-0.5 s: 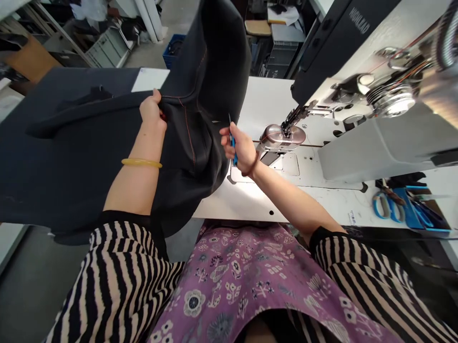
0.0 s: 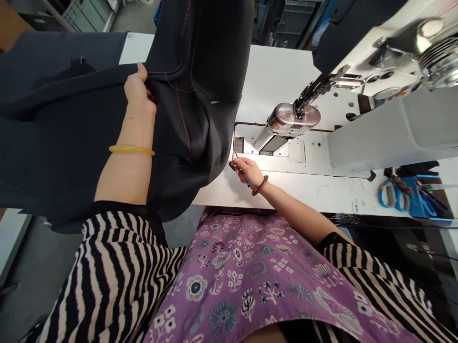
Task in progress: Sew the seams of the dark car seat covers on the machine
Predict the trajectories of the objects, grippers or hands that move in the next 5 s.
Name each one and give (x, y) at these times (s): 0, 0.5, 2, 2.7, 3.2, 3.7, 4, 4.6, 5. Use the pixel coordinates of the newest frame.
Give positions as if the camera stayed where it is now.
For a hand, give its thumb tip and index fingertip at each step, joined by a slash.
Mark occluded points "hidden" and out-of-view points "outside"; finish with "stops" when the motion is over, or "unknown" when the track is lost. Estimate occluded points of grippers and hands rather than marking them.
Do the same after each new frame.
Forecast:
dark car seat cover: hidden (124, 126) (144, 145) (152, 165) (149, 167) (152, 177) (154, 183) (185, 207) (185, 207)
blue thread snips: (241, 170) (250, 162) (305, 190) (325, 180) (311, 211) (284, 196) (276, 195) (301, 187) (326, 182)
right hand: (231, 159)/(234, 166) (243, 165)/(246, 166) unknown

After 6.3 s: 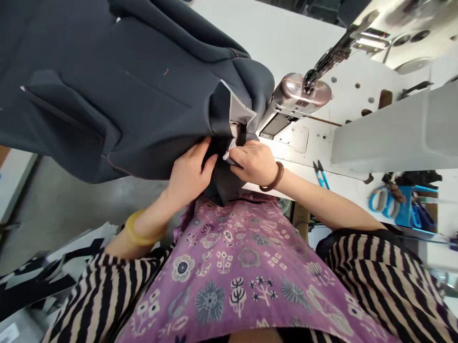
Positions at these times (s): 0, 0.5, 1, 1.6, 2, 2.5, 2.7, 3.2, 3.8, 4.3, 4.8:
dark car seat cover: (140, 95) (155, 91) (162, 94) (161, 103) (165, 104) (164, 104) (163, 106) (166, 107) (251, 117) (160, 96) (160, 84)
awl with brown wooden handle: (396, 193) (396, 193) (396, 193) (396, 193) (396, 193) (396, 193) (396, 193) (396, 193) hidden hidden (248, 147)
left hand: (218, 150)/(219, 146) (219, 151)/(204, 150) (225, 153)/(222, 151) (225, 154)/(219, 148) (236, 145)/(228, 142) (235, 147)/(231, 140) (235, 146)/(229, 141) (235, 143)/(229, 138) (242, 145)/(234, 131) (236, 144)/(228, 139) (237, 141)/(229, 137)
right hand: (232, 162)/(230, 160) (220, 168)/(221, 169) (238, 148)/(235, 122) (305, 152)/(310, 157) (254, 135)/(250, 135) (240, 141)/(238, 147) (247, 151)/(253, 155) (281, 185)/(279, 186) (392, 196)/(386, 191) (392, 192)/(406, 194) (264, 157)/(247, 146)

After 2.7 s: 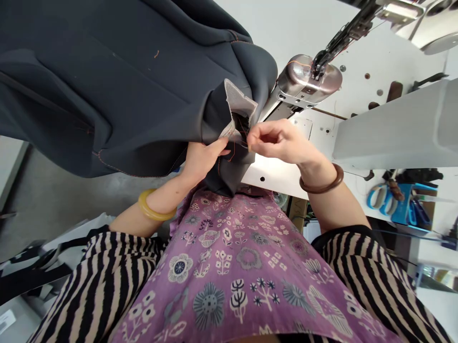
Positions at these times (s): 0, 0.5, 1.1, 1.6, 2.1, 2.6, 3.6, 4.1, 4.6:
dark car seat cover: (136, 86) (135, 85) (193, 95) (125, 77) (126, 74) (130, 74) (132, 78) (131, 77) (135, 83)
awl with brown wooden handle: (394, 189) (394, 189) hidden hidden (248, 138) (245, 138) (244, 137) (243, 137) (369, 174)
left hand: (231, 139)/(224, 132) (230, 135)/(225, 130) (238, 137)/(228, 122) (232, 136)/(222, 130) stops
right hand: (243, 144)/(249, 148) (278, 182)/(275, 183) (391, 193)/(386, 188) (391, 189)/(407, 191) (261, 151)/(243, 138) (250, 147)/(236, 136) (250, 146)/(236, 136) (247, 144)/(234, 137) (363, 170)/(357, 170)

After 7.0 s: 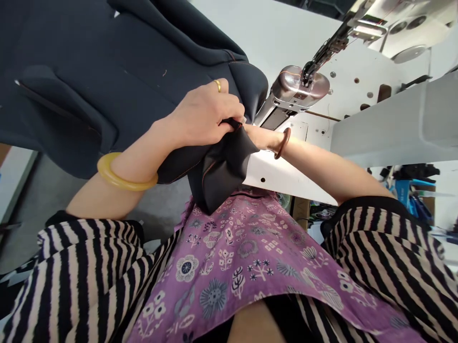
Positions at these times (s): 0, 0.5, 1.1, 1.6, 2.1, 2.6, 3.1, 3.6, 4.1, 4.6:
dark car seat cover: (136, 91) (147, 86) (175, 92) (183, 94) (185, 95) (179, 97) (182, 99) (180, 101) (182, 104) (183, 105)
left hand: (228, 122)/(231, 126) (226, 155)/(230, 156) (252, 139)/(253, 141) (261, 142)/(252, 151) (257, 141)/(249, 149) (245, 146)/(244, 146) (241, 150)/(240, 155) (241, 146)/(241, 151) (243, 145)/(245, 147) (245, 142)/(247, 147)
right hand: (222, 146)/(227, 147) (247, 137)/(249, 139) (260, 145)/(257, 147) (261, 127)/(258, 131) (266, 128)/(262, 135) (251, 157)/(246, 160) (251, 146)/(243, 148) (241, 154)/(246, 155) (309, 134)/(310, 136) (249, 160)/(248, 161)

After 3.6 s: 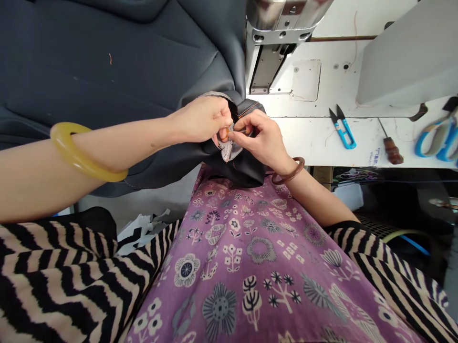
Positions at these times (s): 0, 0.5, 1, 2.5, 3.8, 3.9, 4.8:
dark car seat cover: (122, 86) (125, 88) (129, 89) (127, 83) (215, 64) (218, 61) (107, 82)
left hand: (227, 123)/(227, 130) (229, 121)/(230, 123) (229, 117)/(233, 122) (243, 126)/(236, 141) unknown
right hand: (228, 134)/(236, 133) (320, 78)/(321, 82) (241, 138)/(240, 140) (241, 94)/(250, 111) (237, 118)/(232, 127) (236, 125)/(229, 131) (233, 148)/(230, 147)

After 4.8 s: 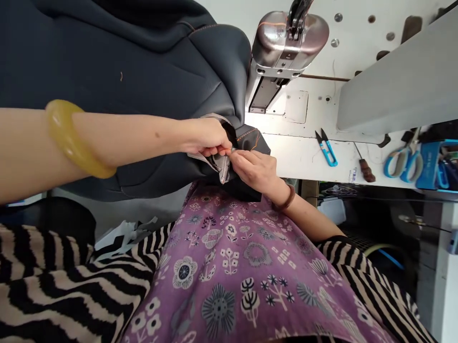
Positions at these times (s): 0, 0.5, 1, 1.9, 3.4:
dark car seat cover: (129, 91) (145, 104) (153, 105) (148, 112) (154, 117)
left hand: (227, 151)/(225, 153) (231, 155)/(231, 161) (231, 153)/(229, 159) (230, 143)/(234, 149) (222, 168)/(232, 155)
right hand: (233, 157)/(230, 157) (237, 151)/(229, 152) (237, 145)/(234, 147) (305, 105)/(300, 97) (234, 151)/(241, 155)

